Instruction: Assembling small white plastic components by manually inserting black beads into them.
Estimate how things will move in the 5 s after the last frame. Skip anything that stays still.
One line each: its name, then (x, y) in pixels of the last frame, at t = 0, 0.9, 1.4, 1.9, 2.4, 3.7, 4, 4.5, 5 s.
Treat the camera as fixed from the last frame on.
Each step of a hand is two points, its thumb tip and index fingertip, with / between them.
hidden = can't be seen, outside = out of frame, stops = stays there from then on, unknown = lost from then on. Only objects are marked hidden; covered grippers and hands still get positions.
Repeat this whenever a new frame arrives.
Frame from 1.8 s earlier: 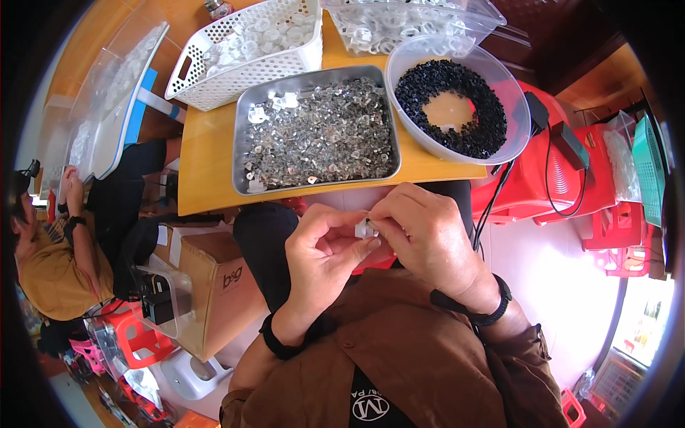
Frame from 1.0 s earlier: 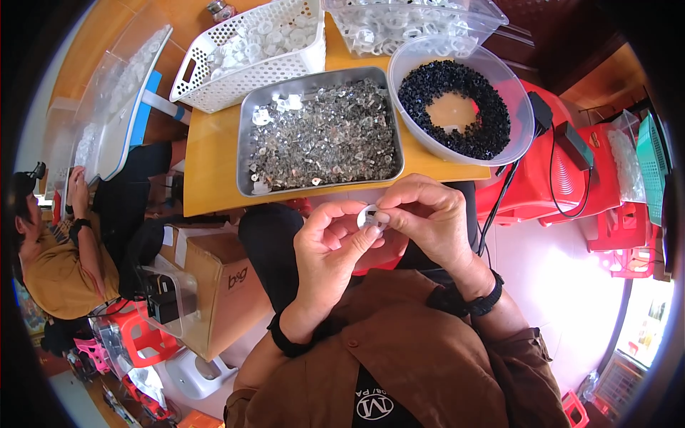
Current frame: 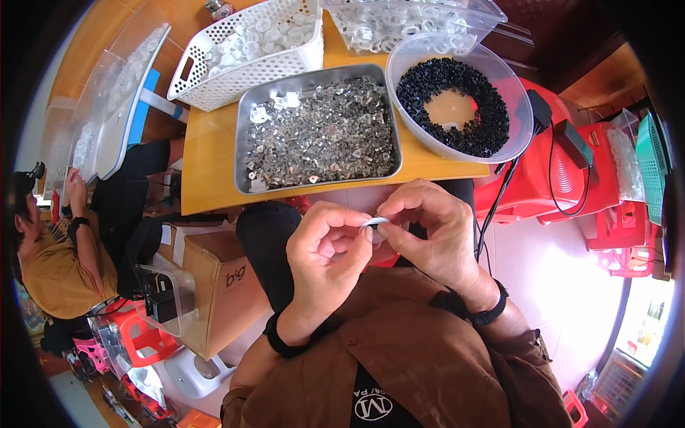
white plastic disc with dark insert: (375, 223) (361, 219) (366, 227) (364, 220) (368, 214) (365, 213) (365, 217) (366, 219) (380, 221)
left hand: (369, 232)/(365, 221) (362, 225)/(356, 206) (361, 231)/(358, 214) (363, 225)/(353, 205) (358, 227)/(351, 213) (361, 226)/(352, 210) (362, 234)/(357, 213) (363, 235)/(360, 214) (368, 236)/(368, 221)
right hand: (383, 228)/(388, 213) (379, 227)/(381, 212) (377, 235)/(376, 221) (378, 230)/(377, 216) (377, 221)/(381, 208) (370, 219)/(374, 201) (376, 219)/(377, 201) (374, 223)/(377, 205) (389, 226)/(384, 212)

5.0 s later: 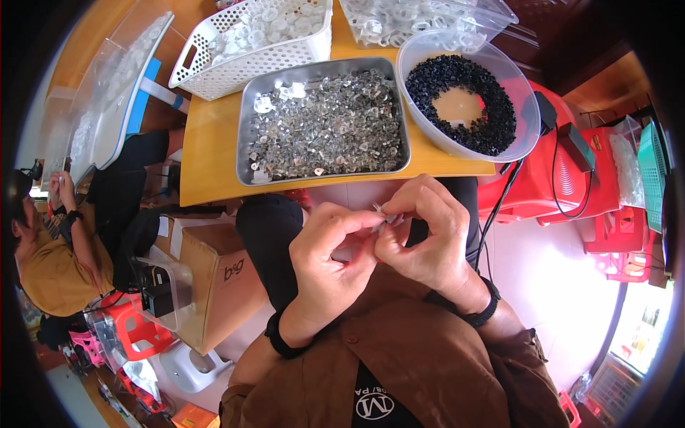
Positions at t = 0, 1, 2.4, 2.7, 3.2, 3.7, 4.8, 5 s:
white plastic disc with dark insert: (387, 217) (370, 216) (367, 209) (352, 218) hidden hidden hidden hidden
white slotted plastic disc: (296, 90) (296, 90) (296, 90) (296, 90) (296, 90) (306, 90) (352, 217) (347, 215)
left hand: (375, 232)/(376, 217) (366, 222)/(362, 206) (361, 212)/(357, 199) (346, 216)/(342, 208) (337, 215)/(333, 204) (325, 219)/(322, 225) (359, 230)/(340, 204) (349, 223)/(334, 205)
right hand: (396, 222)/(393, 208) (378, 219)/(386, 209) (373, 223)/(377, 206) (361, 226)/(363, 210) outside (320, 87)/(308, 82) (363, 221)/(345, 203) (367, 222)/(350, 201)

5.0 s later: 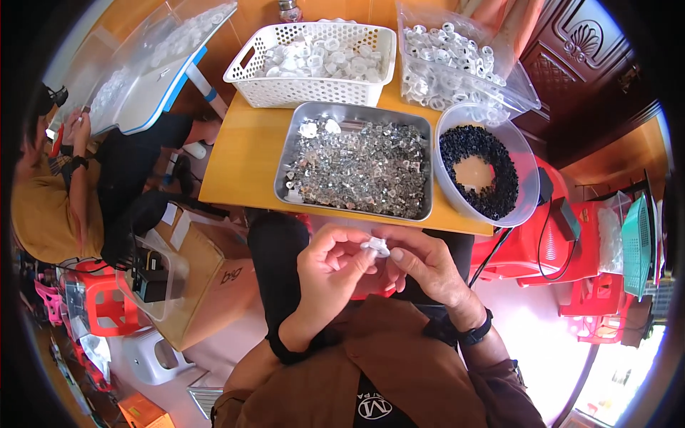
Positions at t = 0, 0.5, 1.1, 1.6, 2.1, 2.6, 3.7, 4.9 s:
white slotted plastic disc: (376, 247) (378, 243) (356, 233) (359, 236) (373, 239) (382, 247) (385, 251) (379, 252)
small metal clip: hidden hidden hidden (390, 186) (390, 237) hidden hidden hidden
left hand: (376, 254)/(367, 236) (373, 250)/(374, 227) (348, 239)/(351, 220) (351, 241)/(356, 222) (365, 246)/(366, 224) (375, 257)/(379, 232) (377, 260)/(381, 237) (371, 258)/(373, 234)
right hand: (391, 256)/(377, 236) (391, 243)/(383, 233) (399, 192)/(397, 187) (399, 190)/(398, 189) (395, 244)/(397, 234) (388, 255)/(390, 244) (396, 265)/(397, 245) (393, 270)/(395, 250)

